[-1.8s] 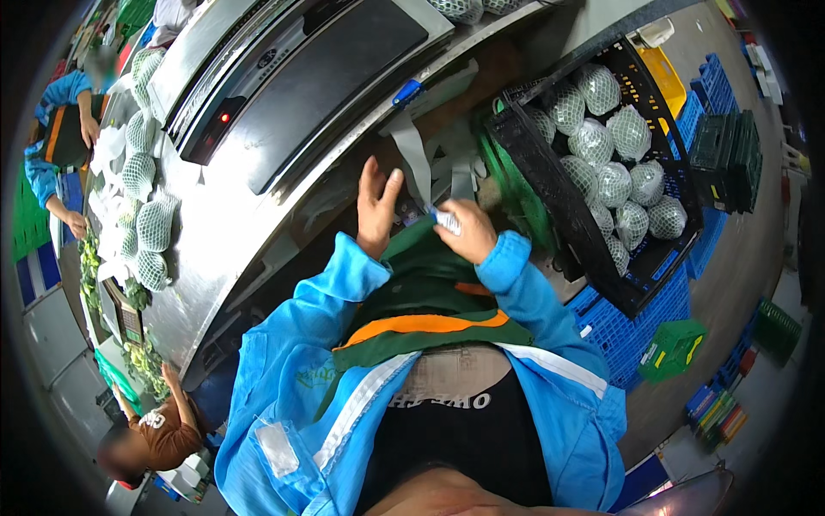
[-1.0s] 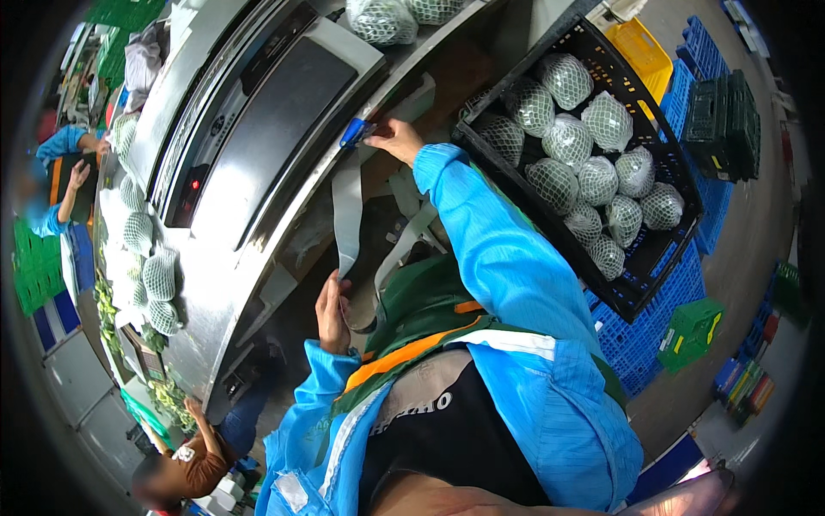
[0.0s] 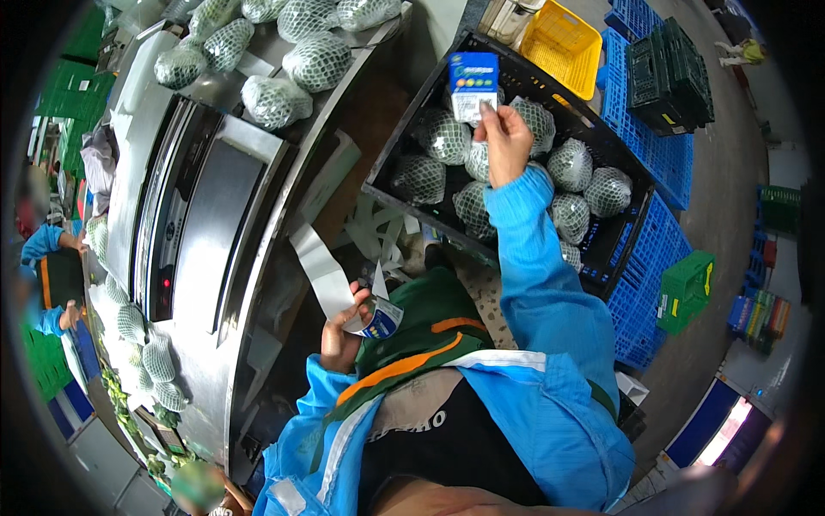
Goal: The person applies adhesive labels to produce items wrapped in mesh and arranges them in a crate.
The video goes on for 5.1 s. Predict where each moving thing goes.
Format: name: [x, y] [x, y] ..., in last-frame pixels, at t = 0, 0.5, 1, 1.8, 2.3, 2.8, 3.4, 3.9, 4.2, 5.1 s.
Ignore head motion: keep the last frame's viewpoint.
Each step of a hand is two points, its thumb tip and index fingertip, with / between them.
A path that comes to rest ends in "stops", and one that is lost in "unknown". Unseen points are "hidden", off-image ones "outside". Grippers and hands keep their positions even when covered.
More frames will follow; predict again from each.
long white label backing strip: [340, 294] [354, 273] [345, 279] [339, 285] [339, 274] [377, 284] [333, 298] [379, 323] [361, 267] [343, 259]
blue and white label: [474, 86] [476, 92] [479, 95] [486, 99] stops
blue and white label: hidden hidden hidden hidden hidden [398, 308] [457, 147] [451, 139] stops
blue and white label: hidden hidden hidden hidden hidden hidden hidden hidden [378, 287] [408, 231]
left hand: [354, 311]/[354, 285] [368, 288]/[369, 266] [326, 274]/[346, 257] [301, 296]/[337, 279] [331, 264]/[353, 260] [359, 270]/[391, 267] [289, 291]/[328, 270] [388, 351]/[402, 357] [346, 263]/[368, 260] [303, 274]/[320, 260]
right hand: [482, 109]/[481, 114] [476, 99]/[493, 111] [473, 90]/[483, 74] [373, 324]/[345, 293] [377, 300]/[357, 289] [407, 307]/[395, 297] [462, 131]/[464, 125] [431, 133]/[434, 105] [397, 242]/[383, 225] [426, 220]/[424, 204]

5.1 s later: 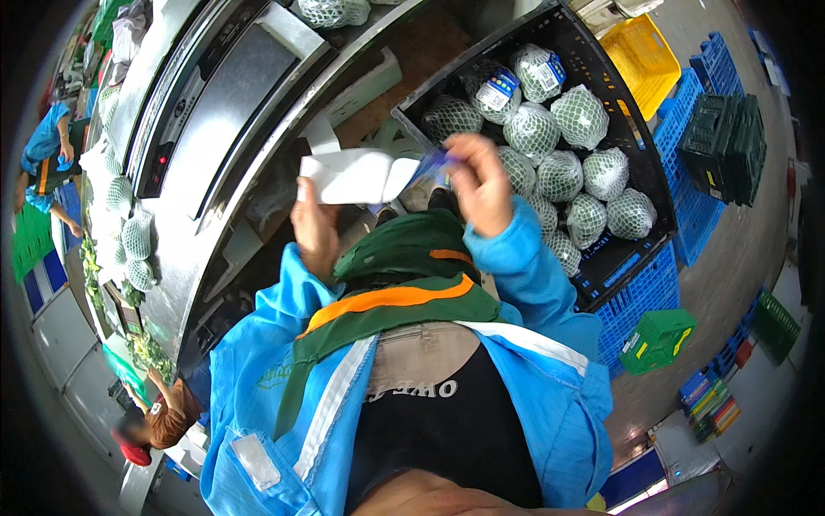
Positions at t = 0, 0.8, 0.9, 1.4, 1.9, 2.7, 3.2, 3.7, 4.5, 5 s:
long white label backing strip: [348, 177] [364, 233] [363, 212] [384, 184] [401, 188] [410, 258] [391, 192] [389, 191] [377, 222] [388, 189]
blue and white label: [425, 170] [445, 124] [456, 123] stops
blue and white label: hidden hidden [377, 246] [404, 224] [464, 177] [524, 131] [536, 131] stops
blue and white label: hidden hidden hidden hidden hidden hidden [401, 229] [458, 224] [515, 177] [515, 177]
left hand: [302, 180]/[325, 171] [357, 249]/[370, 253] [347, 215]/[367, 218] [377, 188]/[398, 198] [399, 194]/[411, 213] [384, 287]/[413, 280] [381, 187]/[403, 198] [332, 169]/[353, 166] [359, 210]/[375, 230] [375, 179]/[401, 183]
right hand: [447, 167]/[452, 149] [443, 128]/[451, 95] [437, 128]/[443, 106] [411, 225]/[412, 217] [427, 229]/[432, 223] [521, 114]/[537, 97] [414, 230]/[412, 220] [462, 221]/[465, 218] [468, 180]/[477, 154] [413, 226]/[418, 220]

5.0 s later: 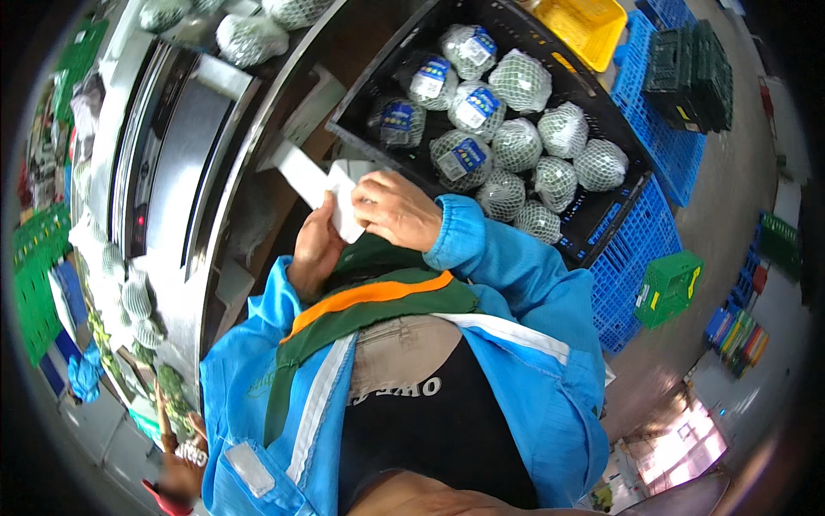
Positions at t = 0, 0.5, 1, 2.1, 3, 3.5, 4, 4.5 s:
long white label backing strip: [338, 200] [332, 224] [345, 190] [363, 240] [302, 193] [392, 295] [401, 242] [414, 236]
blue and white label: hidden hidden [360, 211] [509, 142] [519, 144] stops
blue and white label: hidden hidden hidden hidden [484, 230] [498, 212] [509, 200] [509, 200]
blue and white label: hidden hidden hidden hidden hidden hidden [417, 268] [490, 197]
left hand: [326, 194]/[352, 191] [308, 221]/[353, 220] [332, 176]/[357, 192] [351, 262]/[363, 274] [276, 215]/[297, 207] [390, 332]/[405, 325] [403, 235]/[415, 241] [411, 232]/[419, 239]
right hand: [367, 229]/[368, 222] [531, 80]/[552, 69] [420, 155]/[418, 133] [502, 136]/[525, 116] [512, 215]/[517, 212] [489, 194]/[498, 172] [434, 269]/[428, 257] [433, 264]/[439, 262]

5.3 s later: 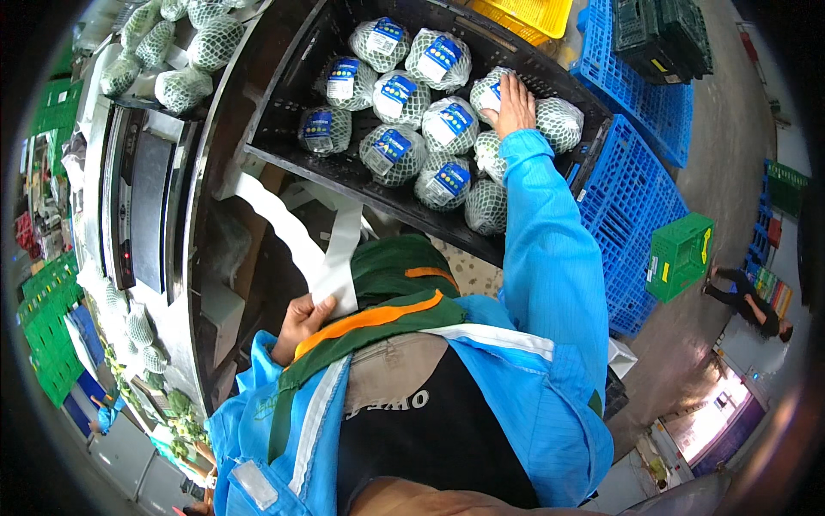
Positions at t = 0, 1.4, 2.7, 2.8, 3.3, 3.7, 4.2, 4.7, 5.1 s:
long white label backing strip: [329, 273] [320, 275] [303, 277] [300, 280] [291, 264] [290, 244] [292, 252] [277, 278] [311, 285]
left hand: [329, 301]/[340, 304] [326, 301]/[338, 299] [279, 263]/[323, 273] [274, 288]/[316, 284] [278, 275]/[289, 292] [285, 249]/[305, 254] [279, 245]/[302, 244] [254, 262]/[285, 261] [304, 308]/[321, 303]
right hand: [487, 106]/[504, 75] [485, 159]/[503, 127] [550, 113]/[572, 97] [541, 115]/[563, 91] [325, 294]/[308, 276] [313, 281]/[314, 275] [310, 280]/[311, 277] [492, 202]/[510, 194] [474, 203]/[494, 189]

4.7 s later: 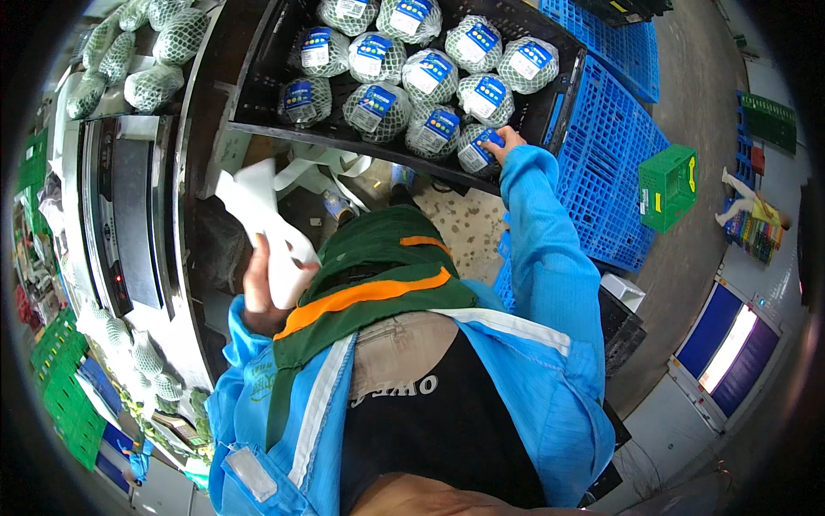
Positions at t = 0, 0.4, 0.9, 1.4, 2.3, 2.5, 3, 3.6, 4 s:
long white label backing strip: [281, 252] [319, 254] [295, 222] [272, 181] [191, 199] [177, 211] [192, 186] [168, 156] [147, 175]
blue and white label: hidden hidden hidden [314, 192] [185, 36] [174, 42] stops
blue and white label: hidden hidden hidden hidden hidden hidden [203, 194] [169, 30] outside
left hand: [254, 239]/[287, 232] [316, 279]/[332, 271] [291, 225]/[304, 216] [253, 189]/[277, 170] [178, 206]/[200, 186] [163, 235]/[198, 202] [181, 191]/[201, 183] [167, 162]/[180, 148] [130, 183]/[146, 164]
right hand: [482, 146]/[498, 137] [465, 150]/[482, 133] [460, 151]/[458, 127] [320, 189]/[309, 187] [181, 34]/[178, 17] [167, 43]/[156, 28] [182, 159]/[173, 156] [173, 149]/[165, 147] outside

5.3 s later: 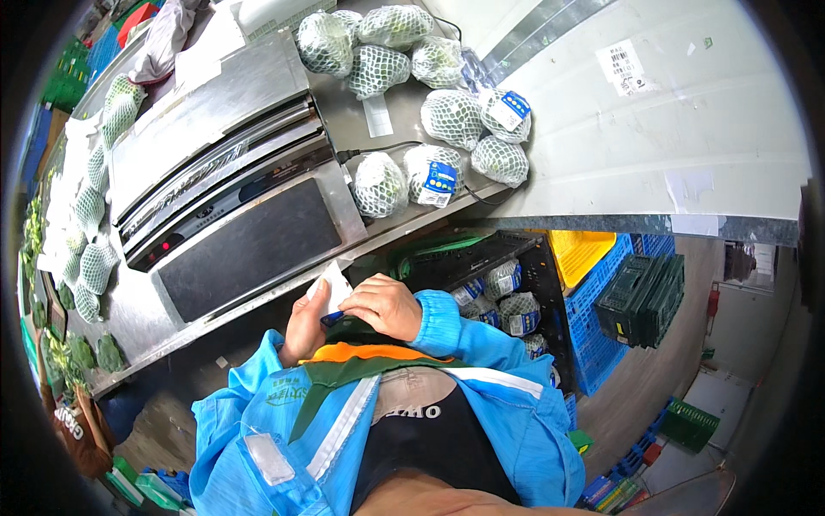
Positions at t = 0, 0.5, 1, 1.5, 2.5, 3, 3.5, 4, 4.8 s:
long white label backing strip: [331, 289] [309, 306] [320, 313] [356, 339] [358, 282] [353, 280] [352, 285] stops
blue and white label: [333, 316] [449, 111] [439, 115] [447, 129] [447, 129] hidden hidden hidden hidden
white plastic sheet: hidden hidden hidden hidden hidden [185, 69] [221, 57] [128, 61] [511, 400]
left hand: [319, 282]/[338, 284] [283, 279]/[321, 289] [310, 308]/[326, 313] [351, 333]/[367, 331] [340, 248]/[348, 250] [354, 299]/[363, 288] [201, 282]/[220, 268] [177, 146]/[96, 108] [374, 344]/[348, 263]
right hand: [352, 313]/[347, 307] [453, 107]/[469, 97] [436, 134]/[450, 101] [382, 368]/[377, 365] [377, 322]/[375, 298] [270, 38]/[273, 30] [254, 15]/[266, 15] outside [564, 376]/[629, 334]

